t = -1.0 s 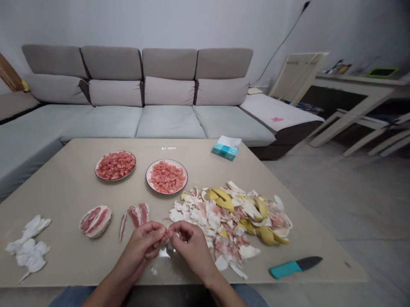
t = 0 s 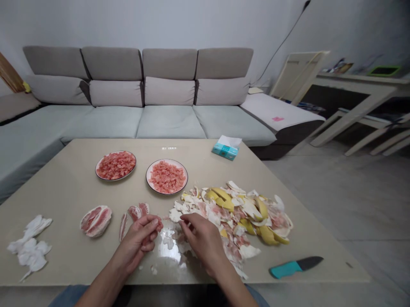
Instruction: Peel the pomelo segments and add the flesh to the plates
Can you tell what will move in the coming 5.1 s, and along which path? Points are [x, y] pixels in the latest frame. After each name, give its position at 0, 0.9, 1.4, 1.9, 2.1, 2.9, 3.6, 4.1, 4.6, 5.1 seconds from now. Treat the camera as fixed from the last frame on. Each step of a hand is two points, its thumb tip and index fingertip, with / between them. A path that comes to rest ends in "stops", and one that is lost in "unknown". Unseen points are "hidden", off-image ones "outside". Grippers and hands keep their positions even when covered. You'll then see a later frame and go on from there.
pink pomelo segment: [158, 226] [162, 227] [161, 226] [158, 228] [156, 228] [150, 233] [158, 242] [163, 233] [162, 233] [160, 225]
left hand: [159, 220]/[159, 222] [167, 230]/[165, 222] [165, 225]/[163, 223] [163, 224]/[162, 231] [161, 222]/[160, 230] [157, 219]/[161, 216] [166, 225]/[170, 216] [169, 234]/[169, 232] [167, 231]/[168, 232] [163, 224]/[164, 226]
right hand: [183, 222]/[178, 221] [173, 228]/[167, 225] [174, 227]/[168, 225] [174, 230]/[166, 228] [174, 229]/[168, 227] [179, 206]/[173, 209] [165, 233]/[163, 230] [169, 230]/[166, 231] [167, 231]/[165, 233] [187, 227]/[179, 223]

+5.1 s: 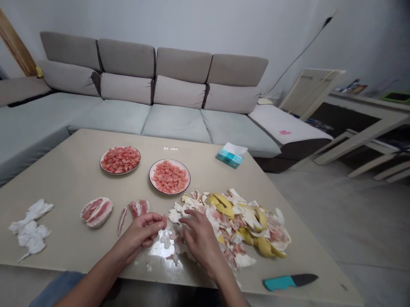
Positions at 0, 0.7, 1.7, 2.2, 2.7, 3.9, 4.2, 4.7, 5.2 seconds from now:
pink pomelo segment: [162, 223] [164, 228] [165, 227] [165, 227] [167, 189] [163, 219] [163, 222] [162, 224] [158, 226]
left hand: [165, 222]/[165, 224] [168, 225]/[167, 222] [166, 223]/[166, 224] [167, 224]/[167, 226] [165, 187]/[165, 187] [164, 217]/[164, 213] [161, 217]/[163, 213] [159, 221]/[162, 216] [158, 221]/[162, 219]
right hand: [188, 227]/[180, 223] [169, 231]/[164, 225] [174, 225]/[168, 224] [174, 220]/[170, 221] [171, 189]/[173, 188] [164, 223]/[165, 215] [168, 222]/[166, 217] [172, 221]/[166, 220] [167, 227]/[164, 223]

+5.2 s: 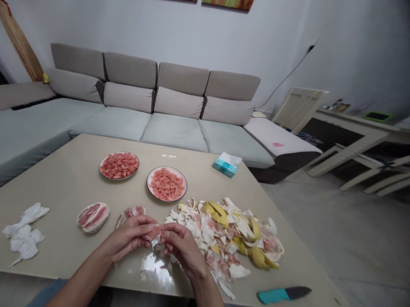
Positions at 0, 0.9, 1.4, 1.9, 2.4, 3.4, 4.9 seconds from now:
pink pomelo segment: [155, 232] [145, 216] [152, 220] [155, 223] [155, 227] [151, 221] [156, 227]
left hand: [155, 226]/[158, 225] [146, 213]/[148, 208] [153, 217]/[154, 212] [154, 222]/[154, 214] [158, 225]/[162, 214] [151, 215]/[154, 208] [157, 226]/[154, 212]
right hand: [163, 233]/[160, 229] [166, 192]/[165, 185] [158, 222]/[155, 223] [160, 223]/[159, 228] [157, 227]/[158, 231] [169, 223]/[169, 224] [168, 220]/[169, 229]

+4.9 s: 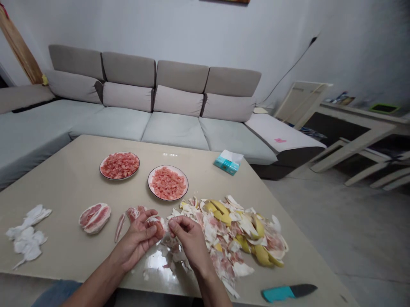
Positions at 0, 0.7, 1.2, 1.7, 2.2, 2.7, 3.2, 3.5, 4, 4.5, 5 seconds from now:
pink pomelo segment: [157, 227] [163, 230] [167, 229] [156, 227] [159, 235] [154, 230] [150, 220] [150, 223] [150, 221] [159, 225] [157, 225]
left hand: [158, 227]/[154, 212] [168, 241]/[166, 221] [160, 226]/[164, 220] [154, 218]/[163, 221] [159, 222]/[167, 228] [154, 217]/[162, 222] [148, 212]/[156, 214] [159, 224]/[157, 218] [154, 216]/[156, 214] [160, 223]/[163, 218] [155, 217]/[159, 214]
right hand: [169, 220]/[170, 229] [169, 218]/[168, 226] [171, 218]/[173, 221] [175, 221]/[171, 227] [170, 228]/[164, 228] [168, 230]/[161, 232] [166, 230]/[163, 231] [174, 223]/[172, 226] [176, 192]/[175, 187] [161, 224]/[160, 236] [164, 227]/[164, 240]

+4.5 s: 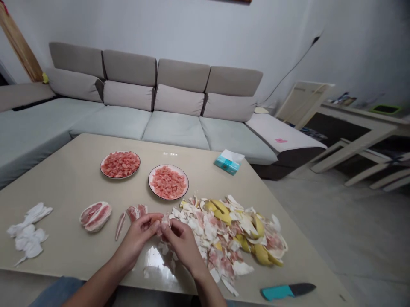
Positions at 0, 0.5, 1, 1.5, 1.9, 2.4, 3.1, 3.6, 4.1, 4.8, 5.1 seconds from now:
pink pomelo segment: [160, 223] [158, 224] [156, 222] [156, 216] [158, 221] [162, 225] [162, 225] [162, 225] [163, 235] [158, 229] [160, 226]
left hand: [161, 221]/[164, 216] [156, 216]/[160, 213] [156, 217]/[160, 214] [159, 220]/[158, 209] [163, 226]/[161, 222] [159, 225]/[164, 219] [164, 228]/[168, 217] [163, 228]/[166, 215] [161, 229]/[166, 231] [158, 223]/[162, 226] [160, 226]/[163, 220]
right hand: [162, 223]/[161, 234] [165, 225]/[165, 238] [167, 228]/[169, 240] [170, 221]/[168, 223] [165, 227]/[166, 228] [170, 230]/[167, 229] [172, 228]/[170, 233] [172, 228]/[174, 235] [173, 229]/[173, 235] [185, 222]/[181, 222] [182, 223]/[179, 222]

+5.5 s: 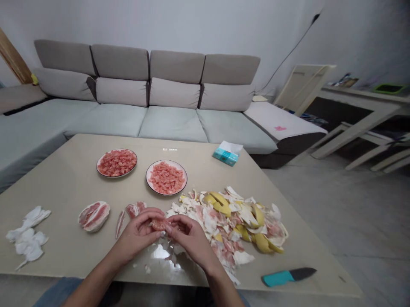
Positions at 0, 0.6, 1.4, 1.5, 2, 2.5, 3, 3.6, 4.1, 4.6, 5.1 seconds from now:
pink pomelo segment: [159, 225] [157, 223] [155, 223] [155, 224] [154, 229] [155, 232] [151, 231] [154, 234] [153, 237] [151, 230] [150, 231]
left hand: [162, 231]/[163, 219] [163, 225]/[160, 216] [162, 223]/[162, 220] [162, 225]/[161, 220] [163, 233]/[163, 230] [164, 232]/[162, 230] [162, 233]/[161, 232] [162, 225]/[162, 226] [166, 233]/[164, 236] [155, 215]/[161, 221] [151, 212]/[162, 219]
right hand: [166, 227]/[165, 223] [168, 223]/[165, 225] [167, 229]/[162, 228] [167, 230]/[162, 230] [168, 231]/[164, 232] [167, 232]/[163, 235] [166, 233]/[162, 234] [173, 227]/[169, 231] [170, 233]/[168, 236] [177, 227]/[177, 233] [185, 226]/[177, 225]

